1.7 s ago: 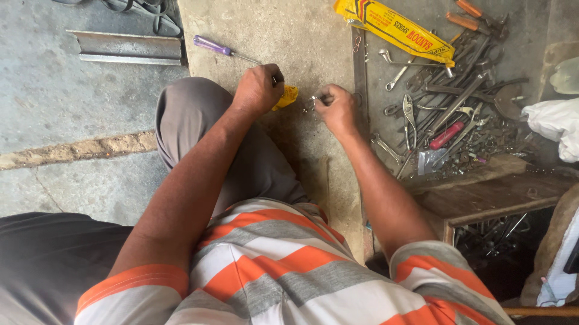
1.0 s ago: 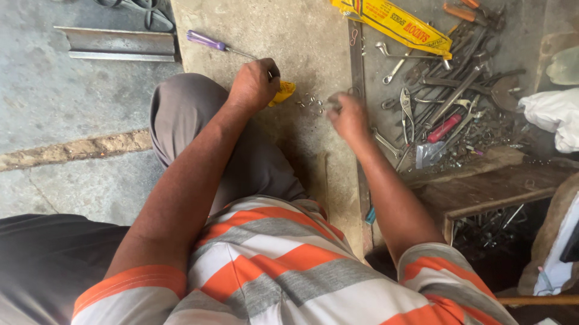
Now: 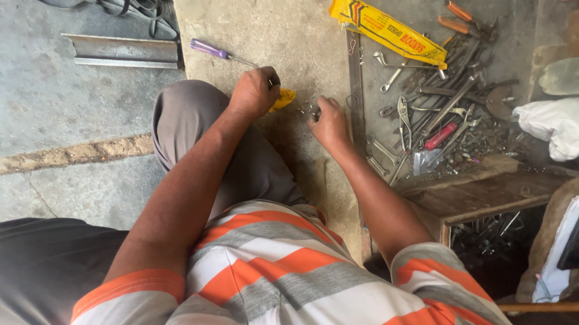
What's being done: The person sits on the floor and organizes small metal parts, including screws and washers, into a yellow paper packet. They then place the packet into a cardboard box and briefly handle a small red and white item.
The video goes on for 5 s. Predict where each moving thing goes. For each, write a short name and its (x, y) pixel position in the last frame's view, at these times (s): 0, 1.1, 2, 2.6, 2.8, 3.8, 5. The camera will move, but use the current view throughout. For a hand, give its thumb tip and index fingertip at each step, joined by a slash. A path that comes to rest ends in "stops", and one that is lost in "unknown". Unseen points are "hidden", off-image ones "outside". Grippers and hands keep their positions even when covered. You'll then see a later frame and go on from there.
small metal screws and washers: (306, 109) hidden (317, 97) (287, 85) hidden hidden (307, 107)
left hand: (283, 81)/(282, 79) (279, 77)/(278, 67) (276, 82)/(281, 64) (281, 76)/(283, 72) (283, 79)/(282, 73) (277, 83)/(275, 84) (278, 85)/(279, 83)
right hand: (309, 112)/(315, 104) (297, 111)/(296, 100) (311, 89)/(311, 80) (291, 83)/(290, 79) (287, 83)/(286, 77) (310, 102)/(306, 90) (310, 109)/(310, 100)

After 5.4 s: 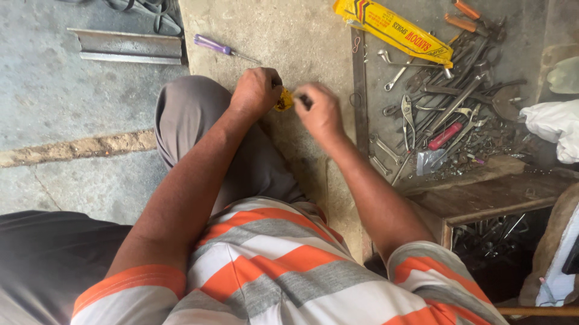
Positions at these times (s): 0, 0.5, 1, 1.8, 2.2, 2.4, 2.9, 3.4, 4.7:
right hand: (295, 98)/(297, 93) (304, 105)/(303, 98) (292, 93)/(295, 83) (303, 95)/(314, 88) (286, 92)/(289, 87) (313, 87)/(314, 79) (310, 104)/(316, 99) (302, 106)/(313, 92) (324, 102)/(325, 94)

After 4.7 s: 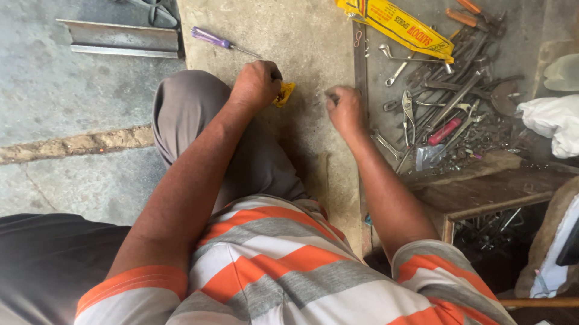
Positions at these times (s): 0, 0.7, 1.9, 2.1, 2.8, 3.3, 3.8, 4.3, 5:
right hand: (322, 97)/(324, 90) (300, 86)/(306, 87) (314, 89)/(316, 82) (319, 88)/(320, 81) (301, 90)/(305, 87) (325, 84)/(327, 77) (309, 87)/(316, 82) (308, 86)/(318, 79) (306, 74)/(302, 67)

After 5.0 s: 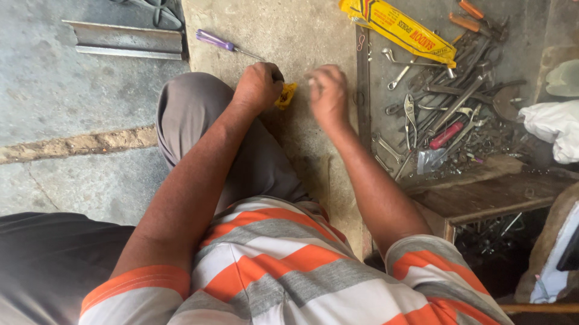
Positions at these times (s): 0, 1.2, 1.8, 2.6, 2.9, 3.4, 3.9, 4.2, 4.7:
small yellow paper packet: (286, 95) (285, 96) (286, 96) (284, 96) (284, 95) (285, 95) (276, 70) (236, 98) (238, 93)
left hand: (287, 76)/(289, 74) (286, 77)/(288, 76) (286, 79)/(287, 76) (283, 79)/(284, 78) (283, 79)/(284, 77) (287, 77)/(287, 72) (268, 81)/(264, 53) (252, 96)/(246, 56) (240, 102)/(242, 82)
right hand: (309, 76)/(305, 69) (317, 94)/(323, 89) (331, 86)/(326, 80) (327, 102)/(326, 96) (326, 102)/(328, 97) (291, 94)/(291, 83) (290, 90)/(289, 80) (258, 106)/(253, 100) (257, 106)/(253, 98)

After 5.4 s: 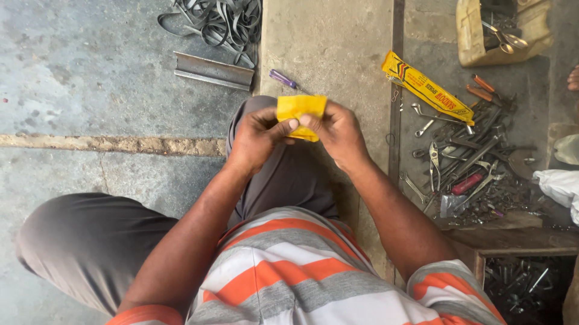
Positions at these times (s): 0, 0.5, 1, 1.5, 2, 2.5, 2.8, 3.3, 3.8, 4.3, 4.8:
small yellow paper packet: (301, 116) (293, 136) (291, 141) (291, 139) (293, 153) (287, 163) (282, 165) (273, 168) (271, 172) (266, 181) (269, 157)
left hand: (294, 121)/(298, 117) (286, 136)/(288, 133) (288, 150)/(290, 137) (281, 146)/(287, 142) (278, 144)/(284, 145) (280, 173)/(278, 165) (289, 186)/(293, 163) (269, 181)/(267, 165) (266, 184)/(271, 173) (258, 192)/(264, 182) (264, 167)/(271, 157)
right hand: (307, 117)/(303, 113) (294, 133)/(293, 128) (295, 141)/(297, 135) (296, 146)/(293, 136) (294, 164)/(296, 146) (292, 167)/(295, 159) (289, 179)/(293, 174) (370, 134)/(374, 130) (356, 135)/(362, 133) (283, 178)/(280, 163) (301, 156)/(284, 154)

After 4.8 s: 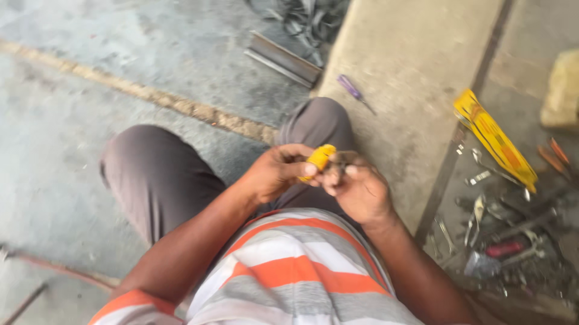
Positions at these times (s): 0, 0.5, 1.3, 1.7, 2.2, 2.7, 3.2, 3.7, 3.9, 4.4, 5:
small yellow paper packet: (318, 160) (340, 174) (322, 147) (329, 153) (306, 149) (322, 144) (335, 162) (332, 161) (325, 152) (308, 132) (273, 165)
left hand: (311, 168)/(319, 160) (323, 181)/(326, 165) (320, 151)/(326, 145) (310, 157)/(320, 144) (294, 154)/(291, 143) (317, 149)/(324, 142) (316, 170)/(331, 153) (315, 179)/(323, 161) (317, 179)/(326, 163) (298, 139)/(301, 133) (261, 160)/(268, 163)
right hand: (353, 169)/(337, 162) (328, 182)/(333, 155) (370, 150)/(354, 142) (405, 148)/(369, 100) (284, 190)/(299, 149) (403, 145)/(359, 138) (422, 157)/(377, 109) (368, 161)/(352, 113) (313, 173)/(337, 119) (375, 138)/(394, 119) (469, 124)/(484, 106)

